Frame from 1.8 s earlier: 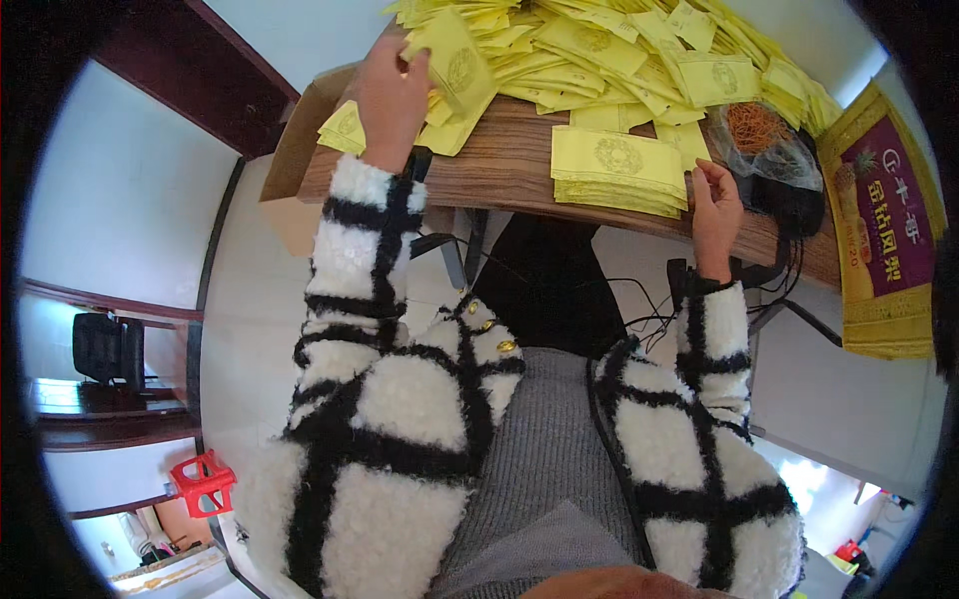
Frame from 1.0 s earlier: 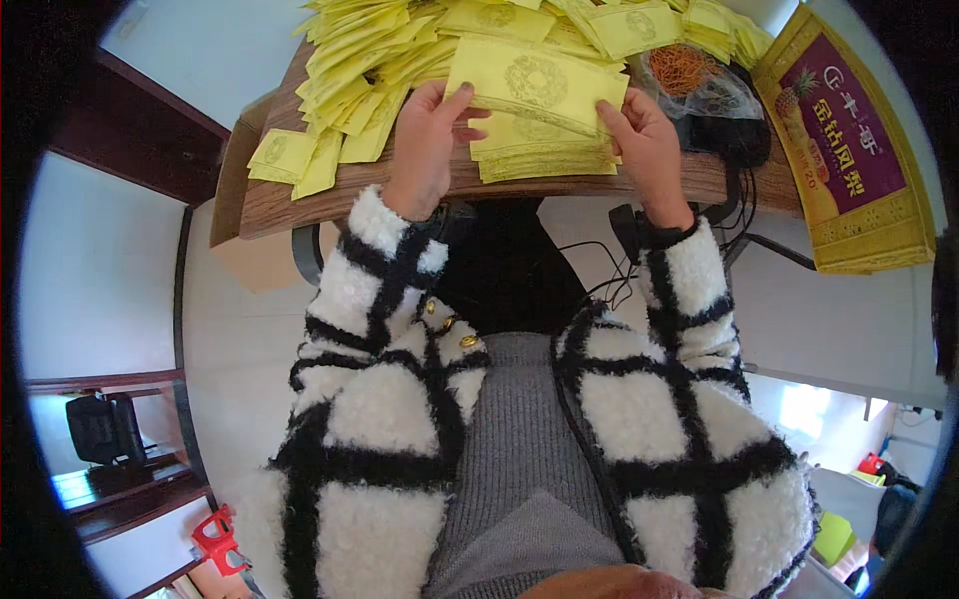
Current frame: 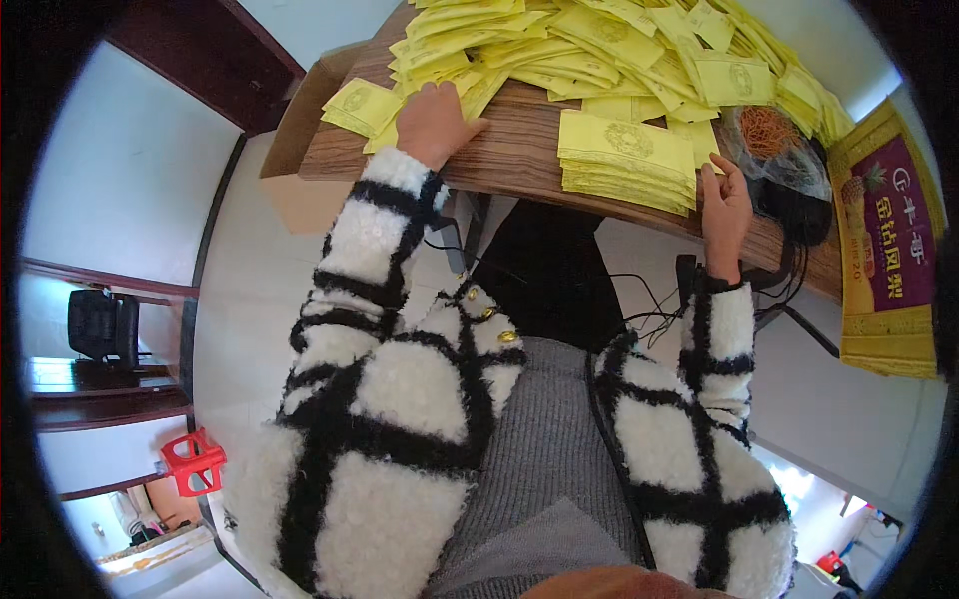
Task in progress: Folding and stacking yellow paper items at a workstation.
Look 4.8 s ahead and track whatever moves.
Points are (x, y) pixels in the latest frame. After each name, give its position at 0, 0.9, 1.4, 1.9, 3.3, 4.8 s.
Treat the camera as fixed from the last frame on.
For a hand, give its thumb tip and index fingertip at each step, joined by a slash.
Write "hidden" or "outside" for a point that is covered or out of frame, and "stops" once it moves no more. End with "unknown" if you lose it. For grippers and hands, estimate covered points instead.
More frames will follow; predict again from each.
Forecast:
yellow paper packet: (474, 99) (530, 90) (616, 128) (639, 119) (637, 142) (637, 142)
left hand: (479, 116)/(449, 104) (483, 92)/(481, 96) (553, 110)/(543, 94) (561, 95)/(556, 81) (352, 134)/(338, 120) (342, 106)/(353, 77)
right hand: (706, 166)/(710, 159) (588, 176)/(606, 138) (616, 157)/(625, 108) (686, 127)/(686, 117) (723, 163)/(719, 155) (709, 168)/(708, 162)

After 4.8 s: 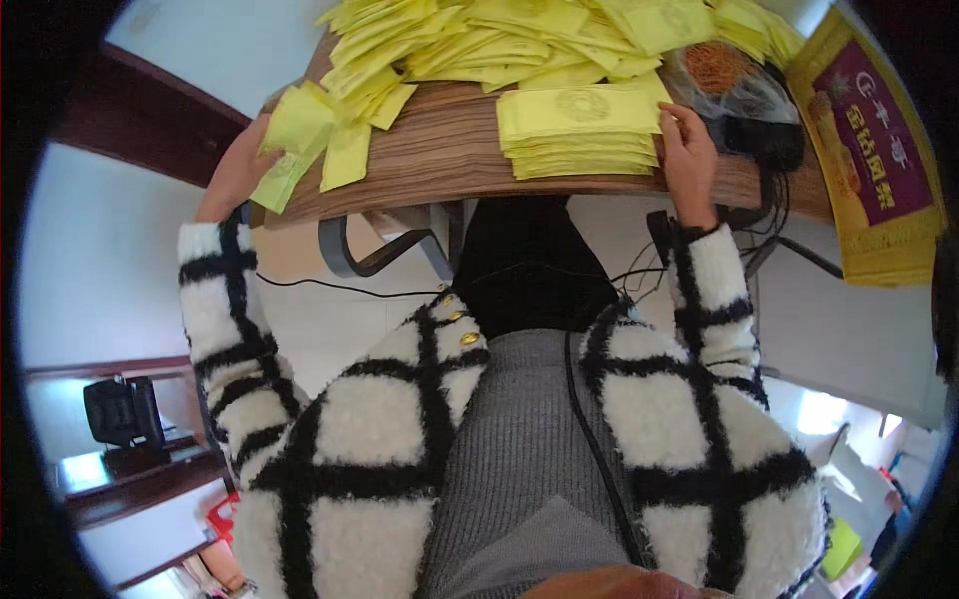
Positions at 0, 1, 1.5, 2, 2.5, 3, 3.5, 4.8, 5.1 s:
stack of yellow paper packets: (578, 132) (552, 124) (552, 127) (559, 128) (568, 131) (579, 82) (555, 104) (504, 136) (500, 135)
yellow paper packet: (294, 141) (570, 92) hidden hidden hidden hidden hidden hidden hidden
yellow paper packet: (650, 90) (650, 90) (650, 90) (650, 90) (650, 90) (650, 90) (650, 90) (632, 91) (640, 116)
left hand: (276, 156)/(278, 124) (544, 96)/(559, 78) (554, 101)/(546, 104) (568, 115)/(550, 121) (580, 133)/(572, 134) (554, 103)/(541, 34) (523, 132)/(523, 71) (448, 136)/(494, 115) (442, 132)/(494, 115)
right hand: (662, 115)/(659, 108) (628, 154)/(636, 142) (557, 204)/(567, 175) (557, 196)/(572, 172) (557, 192)/(579, 160) (572, 187)/(581, 164) (643, 82)/(622, 70) (621, 91)/(639, 75) (649, 120)/(660, 110)

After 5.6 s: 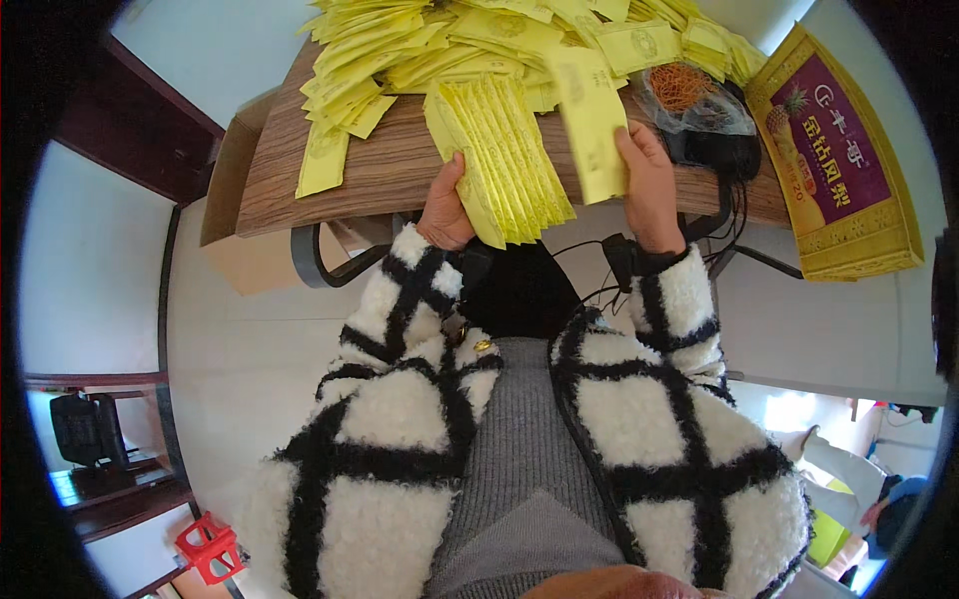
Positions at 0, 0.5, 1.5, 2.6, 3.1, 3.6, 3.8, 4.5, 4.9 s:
stack of yellow paper packets: (498, 159) (522, 166) (501, 183) (497, 194) (502, 195) (503, 193) (502, 193) (507, 179) (484, 153)
yellow paper packet: (590, 123) (577, 161) hidden hidden hidden hidden hidden hidden hidden
left hand: (449, 154)/(489, 137) (459, 165)/(506, 145) (443, 181)/(493, 158) (438, 191)/(496, 160) (439, 195)/(496, 169) (445, 193)/(498, 163) (445, 193)/(497, 165) (452, 163)/(498, 149) (435, 140)/(472, 127)
right hand: (613, 131)/(601, 120) (565, 169)/(551, 142) (556, 166)/(536, 148) (520, 190)/(529, 158) (529, 190)/(528, 164) (513, 199)/(524, 166) (511, 200)/(525, 165) (546, 185)/(556, 157) (657, 123)/(661, 119)

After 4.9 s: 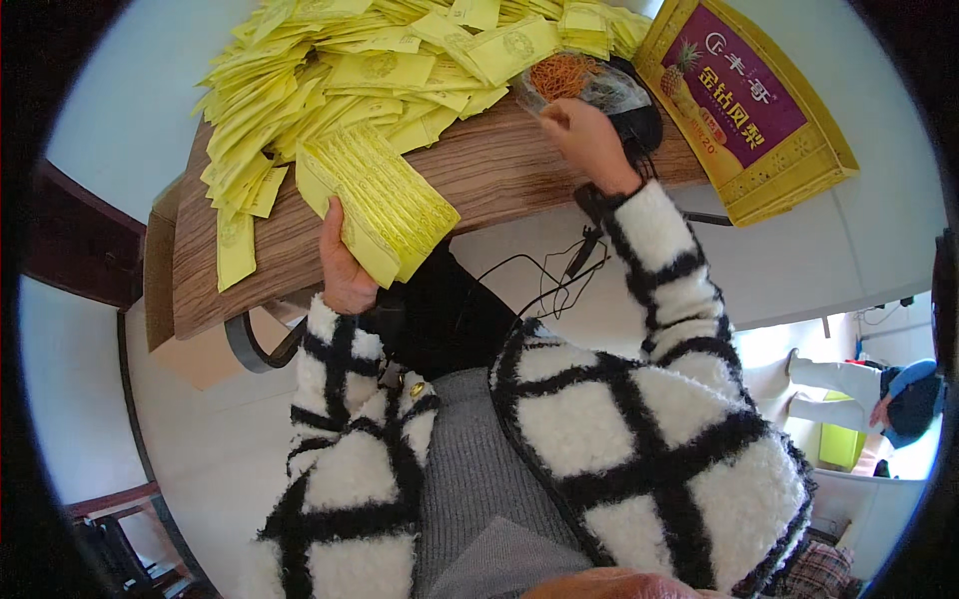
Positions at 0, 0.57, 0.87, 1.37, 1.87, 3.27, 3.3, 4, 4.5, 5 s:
stack of yellow paper packets: (376, 202) (370, 205) (372, 206) (410, 230) (419, 241) (419, 145) (420, 144) (414, 169) (417, 174) (424, 184)
orange rubber band: hidden hidden (553, 75) (458, 194) (477, 196) hidden hidden hidden hidden hidden
left hand: (326, 203)/(359, 179) (322, 208)/(353, 186) (322, 212)/(355, 187) (365, 236)/(402, 209) (369, 248)/(411, 223) (441, 167)/(386, 116) (444, 168)/(388, 116) (444, 181)/(382, 122) (430, 180)/(382, 116) (425, 199)/(412, 170)
right hand: (540, 121)/(545, 116) (564, 83)/(566, 83) (551, 74)/(557, 75) (447, 201)/(450, 196) (484, 185)/(478, 189) (457, 159)/(442, 59) (450, 157)/(431, 57) (426, 172)/(381, 109) (417, 164)/(387, 119) (413, 155)/(389, 116)

